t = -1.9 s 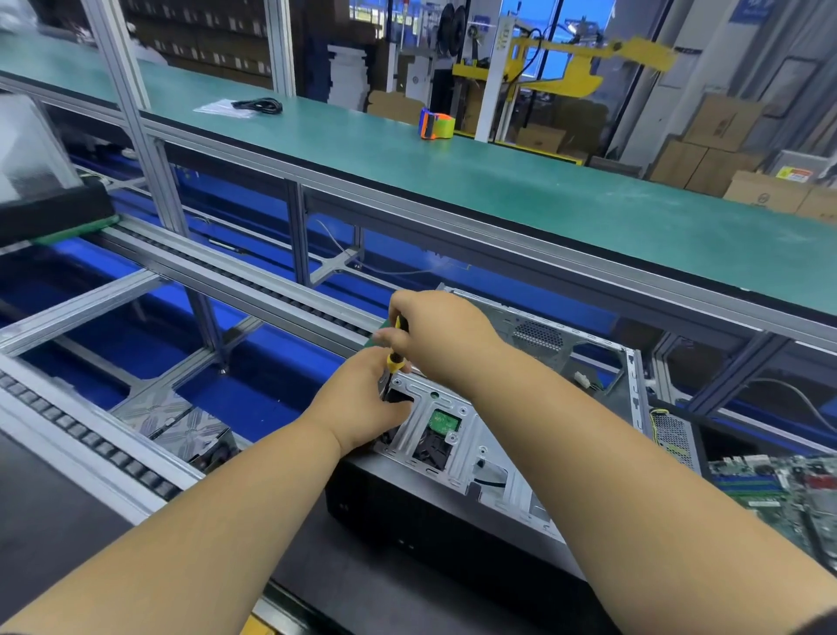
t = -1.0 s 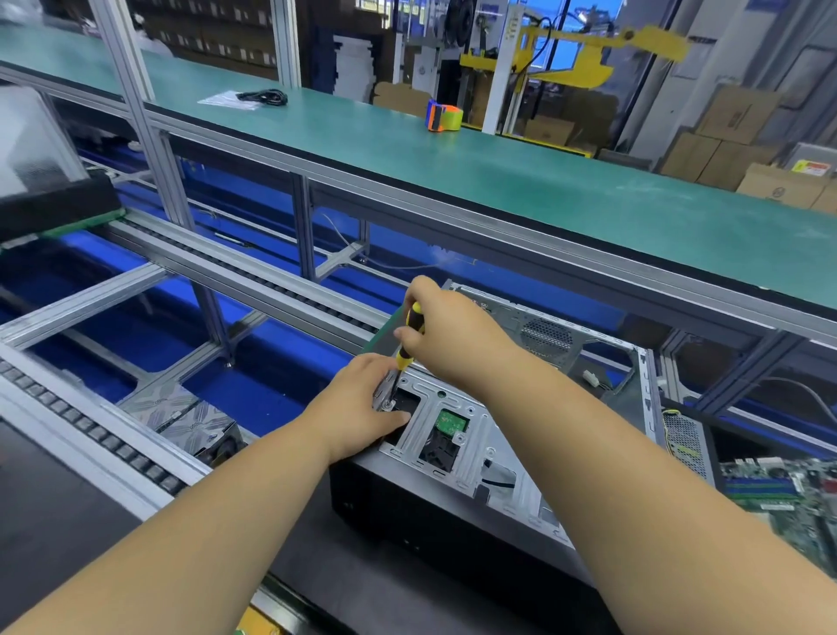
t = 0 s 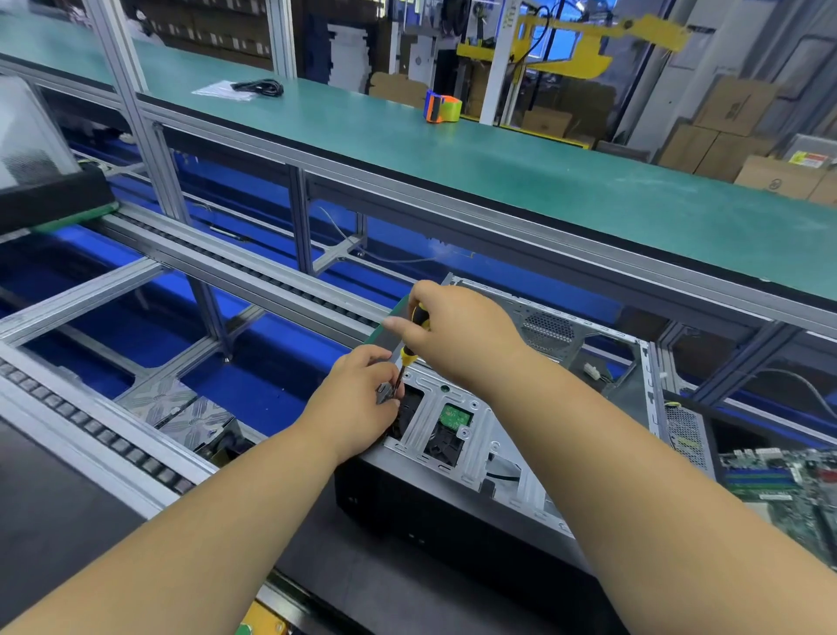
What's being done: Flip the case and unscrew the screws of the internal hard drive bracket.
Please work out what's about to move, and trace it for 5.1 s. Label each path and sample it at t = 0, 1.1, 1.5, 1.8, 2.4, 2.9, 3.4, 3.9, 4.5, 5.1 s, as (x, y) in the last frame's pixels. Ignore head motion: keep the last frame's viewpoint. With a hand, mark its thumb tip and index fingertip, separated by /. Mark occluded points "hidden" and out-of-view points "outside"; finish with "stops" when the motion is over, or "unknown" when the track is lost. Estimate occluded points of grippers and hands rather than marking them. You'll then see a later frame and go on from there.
left hand: (396, 399)/(402, 392) (388, 404)/(399, 396) (388, 403)/(400, 396) (389, 404)/(400, 396) (391, 403)/(401, 393) (388, 403)/(399, 393) (388, 402)/(398, 394) (388, 401)/(396, 383) (394, 400)/(398, 376) (397, 392)/(399, 374)
right hand: (389, 314)/(417, 320) (395, 326)/(414, 322) (411, 324)/(416, 313) (390, 312)/(412, 321) (393, 315)/(414, 319) (396, 317)/(423, 319) (416, 332)/(416, 322) (419, 328)/(418, 315) (419, 329)/(420, 316) (412, 321)/(418, 313)

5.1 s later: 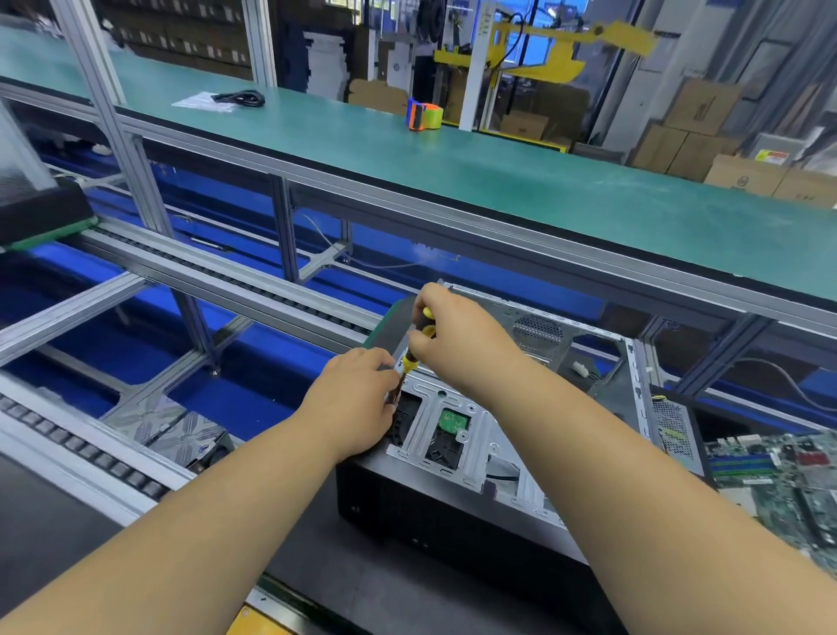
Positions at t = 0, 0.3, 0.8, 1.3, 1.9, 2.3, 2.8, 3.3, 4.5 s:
yellow and black screwdriver: (411, 356) (414, 358) (416, 359) (416, 359) (430, 335) (515, 322) (608, 408) outside (693, 595)
small screw: hidden hidden hidden hidden hidden (440, 380) (537, 409) hidden hidden
left hand: (396, 399)/(397, 380) (398, 400)/(399, 380) (397, 401)/(395, 383) (398, 399)/(396, 381) (406, 383)/(400, 378) (432, 374)/(435, 370) (540, 414)/(537, 419) (778, 566)/(770, 556) (612, 492)/(616, 468)
right hand: (410, 329)/(415, 321) (401, 324)/(424, 329) (415, 332)/(422, 323) (404, 333)/(418, 320) (433, 312)/(437, 298) (538, 300)/(547, 310) (642, 409)/(621, 418) outside (649, 588)/(666, 597)

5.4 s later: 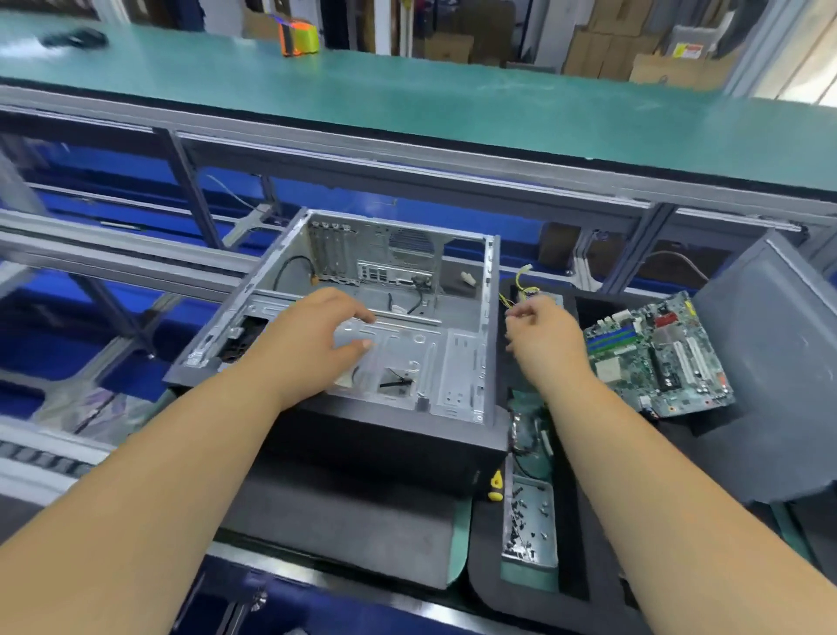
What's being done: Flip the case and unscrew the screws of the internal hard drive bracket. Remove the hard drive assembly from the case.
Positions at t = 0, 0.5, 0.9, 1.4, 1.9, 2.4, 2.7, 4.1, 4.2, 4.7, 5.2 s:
hard drive with green circuit board: (251, 335) (251, 335) (277, 341) (275, 346) (296, 345) (309, 274) (323, 234) (579, 406) (563, 408) (545, 410) (547, 401)
left hand: (367, 339)/(373, 320) (260, 320)/(276, 264) (267, 335)/(300, 282) (272, 328)/(300, 282) (267, 266)/(284, 247) (274, 252)/(285, 227) (289, 227)/(294, 208) (504, 308)/(514, 300) (492, 307)/(502, 298) (460, 312)/(471, 300) (434, 303)/(445, 293)
right hand: (514, 319)/(507, 319) (294, 305)/(314, 284) (294, 344)/(315, 297) (293, 337)/(315, 289) (319, 300)/(328, 303) (355, 263)/(351, 268) (380, 223)/(367, 224) (597, 395)/(609, 397) (580, 400)/(593, 402) (565, 402)/(582, 391) (547, 339)/(555, 340)

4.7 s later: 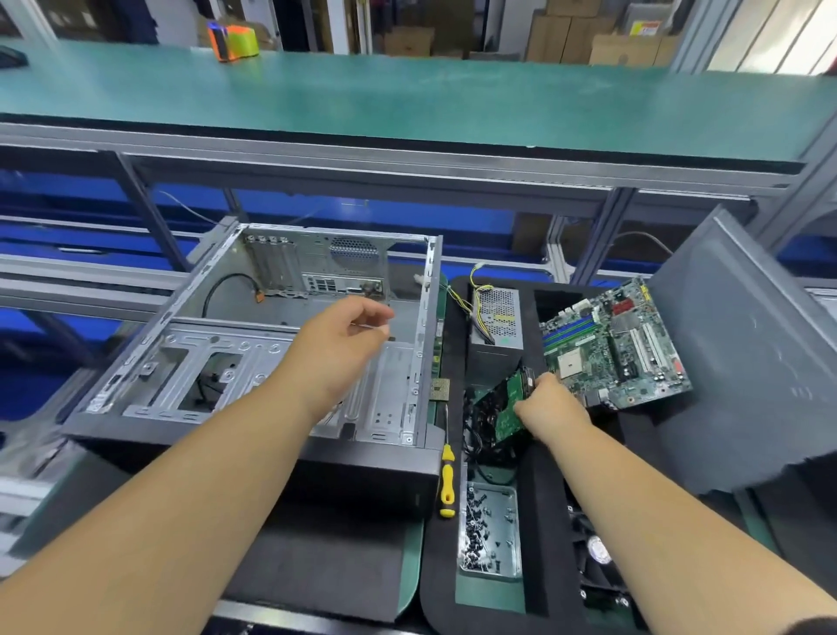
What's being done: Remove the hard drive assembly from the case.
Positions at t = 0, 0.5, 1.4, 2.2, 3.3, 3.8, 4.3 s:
open metal computer case: (288, 354) (288, 354) (294, 351) (261, 221) (265, 249) (295, 242) (301, 218)
left hand: (385, 326)/(395, 313) (355, 320)/(365, 308) (194, 309)/(199, 303) (164, 234)/(118, 162) (167, 305)/(158, 285) (176, 326)/(183, 325) (196, 295)/(204, 294)
right hand: (521, 404)/(539, 391) (493, 342)/(504, 340) (432, 337)/(432, 338) (399, 252)/(388, 226) (354, 322)/(399, 300) (380, 371)/(395, 365) (381, 340)/(397, 336)

